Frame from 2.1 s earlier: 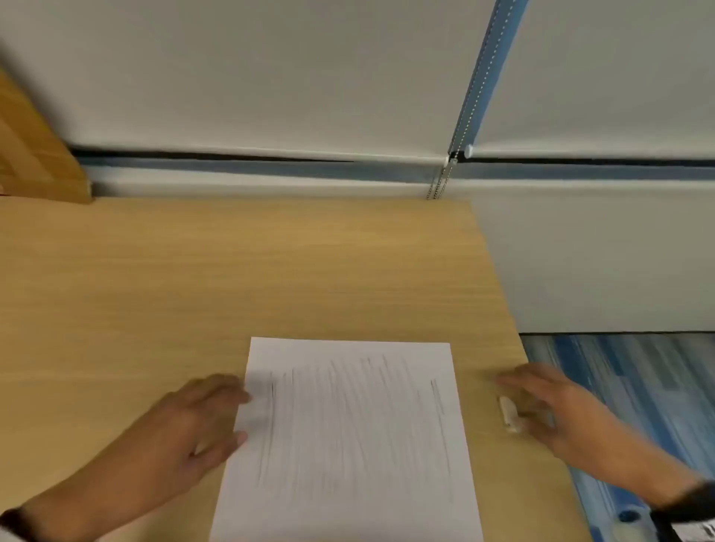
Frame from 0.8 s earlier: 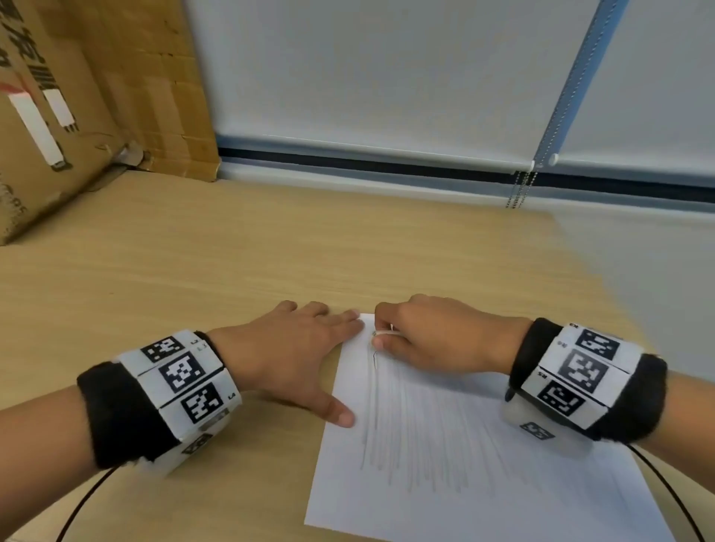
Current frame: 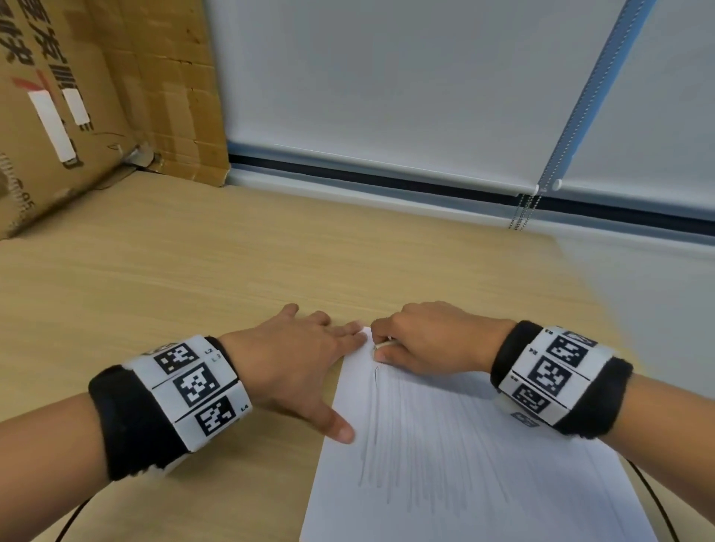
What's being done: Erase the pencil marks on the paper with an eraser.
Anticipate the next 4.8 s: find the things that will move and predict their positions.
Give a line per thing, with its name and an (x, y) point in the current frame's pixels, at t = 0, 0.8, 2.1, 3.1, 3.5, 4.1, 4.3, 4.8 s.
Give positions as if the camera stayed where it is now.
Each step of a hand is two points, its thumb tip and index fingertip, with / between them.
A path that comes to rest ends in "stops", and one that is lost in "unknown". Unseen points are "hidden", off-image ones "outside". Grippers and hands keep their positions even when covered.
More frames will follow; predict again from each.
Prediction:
small white eraser: (384, 345) (381, 373) (377, 368) (380, 371) (380, 344) (377, 363) stops
left hand: (353, 438)/(369, 330) (341, 464)/(369, 330) (338, 469)/(374, 336) (334, 469)/(373, 337) (337, 466)/(369, 330) (340, 466)/(367, 330) (340, 473)/(378, 339) (338, 474)/(373, 341)
right hand: (372, 350)/(385, 349) (372, 377)/(390, 375) (370, 373)/(378, 367) (372, 370)/(379, 364) (372, 345)/(374, 338) (368, 370)/(380, 369) (369, 367)/(366, 360) (367, 359)/(368, 353)

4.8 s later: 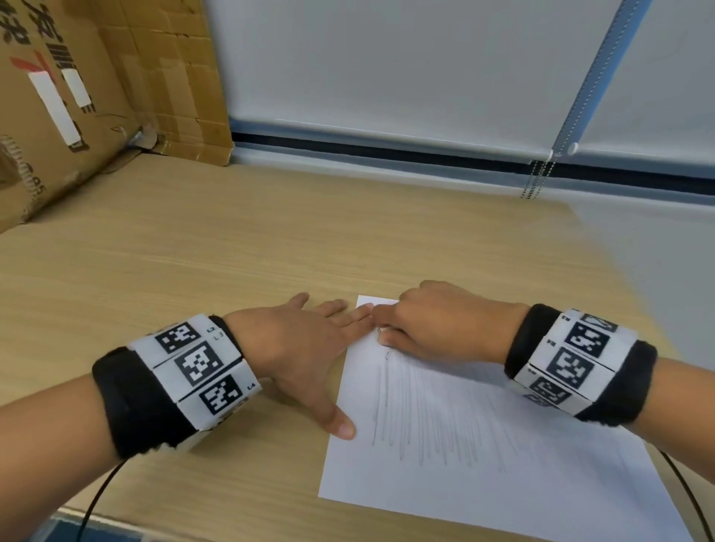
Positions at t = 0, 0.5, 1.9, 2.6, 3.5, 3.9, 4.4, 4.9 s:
small white eraser: (383, 330) (384, 325) (387, 350) (391, 334) (384, 354) (384, 359) (387, 365) (381, 402)
right hand: (376, 328)/(377, 323) (377, 327)/(385, 328) (379, 354)/(405, 356) (381, 339)/(408, 344) (371, 363)/(397, 366) (371, 366)/(400, 368) (372, 374)/(399, 378) (364, 405)/(395, 404)

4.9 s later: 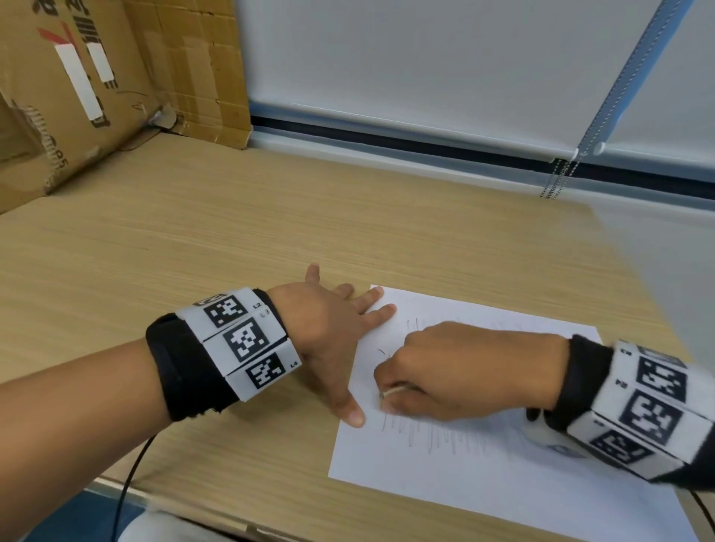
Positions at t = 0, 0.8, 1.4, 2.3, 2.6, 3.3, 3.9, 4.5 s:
small white eraser: (393, 391) (395, 419) (399, 402) (395, 308) (399, 304) (412, 331) (401, 321) (410, 351)
right hand: (376, 393)/(406, 394) (375, 419)/(403, 422) (380, 410)/(408, 411) (382, 316)/(403, 326) (385, 313)/(409, 320) (391, 339)/(424, 342) (387, 324)/(412, 334) (392, 355)/(422, 359)

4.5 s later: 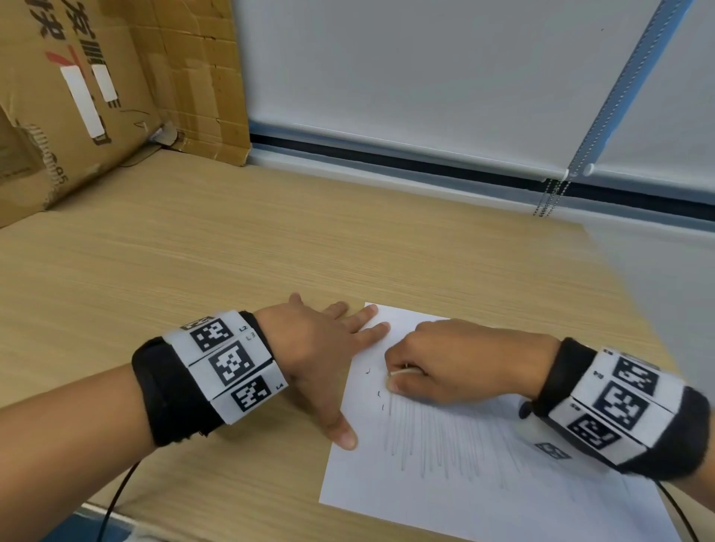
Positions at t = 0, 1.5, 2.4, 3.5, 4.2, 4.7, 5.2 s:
small white eraser: (403, 371) (398, 433) (391, 389) (398, 319) (400, 325) (395, 324) (407, 345)
right hand: (385, 375)/(416, 379) (378, 438)/(410, 438) (378, 392)/(407, 398) (383, 326)/(402, 335) (388, 329)/(416, 337) (381, 332)/(402, 337) (394, 348)/(419, 355)

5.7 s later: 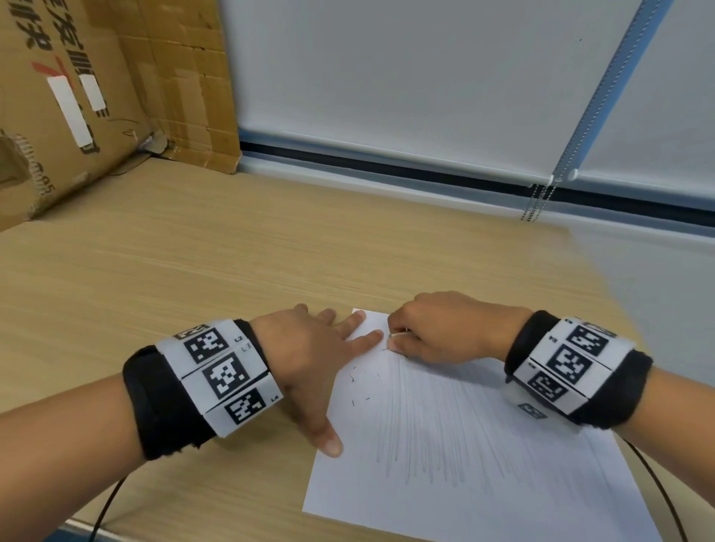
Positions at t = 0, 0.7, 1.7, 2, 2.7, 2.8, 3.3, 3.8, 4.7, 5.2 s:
small white eraser: (399, 334) (376, 356) (405, 326) (405, 325) (399, 333) (403, 334) (382, 336) (382, 370) (386, 380) (377, 391)
left hand: (330, 452)/(381, 326) (329, 454)/(381, 326) (393, 426)/(388, 336) (399, 455)/(418, 368) (366, 411)/(373, 325) (364, 415)/(373, 321) (347, 439)/(381, 322) (343, 451)/(383, 326) (342, 452)/(386, 330) (335, 463)/(384, 329)
right hand: (384, 339)/(412, 347) (369, 355)/(379, 359) (399, 322)/(424, 341) (400, 322)/(422, 340) (392, 332)/(423, 344) (385, 340)/(413, 349) (369, 345)/(398, 355) (369, 376)/(402, 386) (371, 385)/(409, 393) (364, 398)/(401, 402)

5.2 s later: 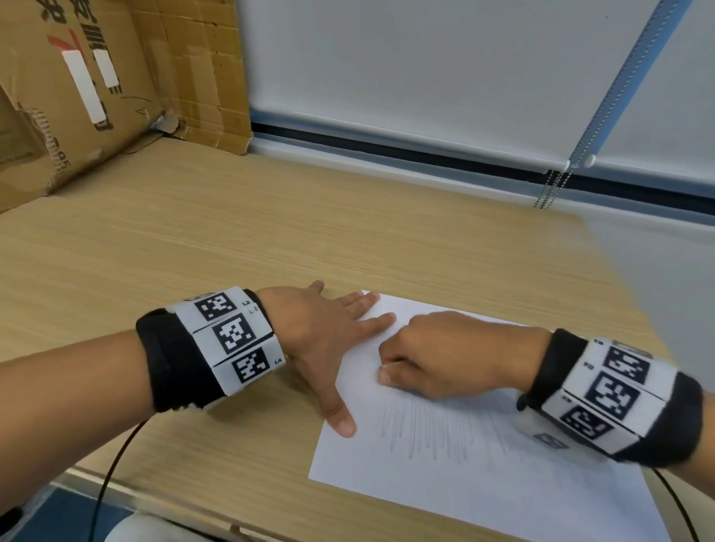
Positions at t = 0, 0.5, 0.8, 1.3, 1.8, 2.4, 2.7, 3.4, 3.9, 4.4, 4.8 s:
small white eraser: (385, 367) (378, 415) (379, 423) (390, 407) (403, 389) (395, 338) (395, 397) (392, 346) (406, 313) (409, 341) (407, 345)
right hand: (373, 373)/(409, 379) (363, 416)/(398, 419) (361, 424)/(396, 427) (371, 412)/(405, 413) (382, 395)/(417, 400) (384, 346)/(412, 356) (378, 402)/(412, 404) (379, 351)/(413, 358) (392, 319)/(425, 329) (390, 347)/(425, 351) (389, 355)/(429, 358)

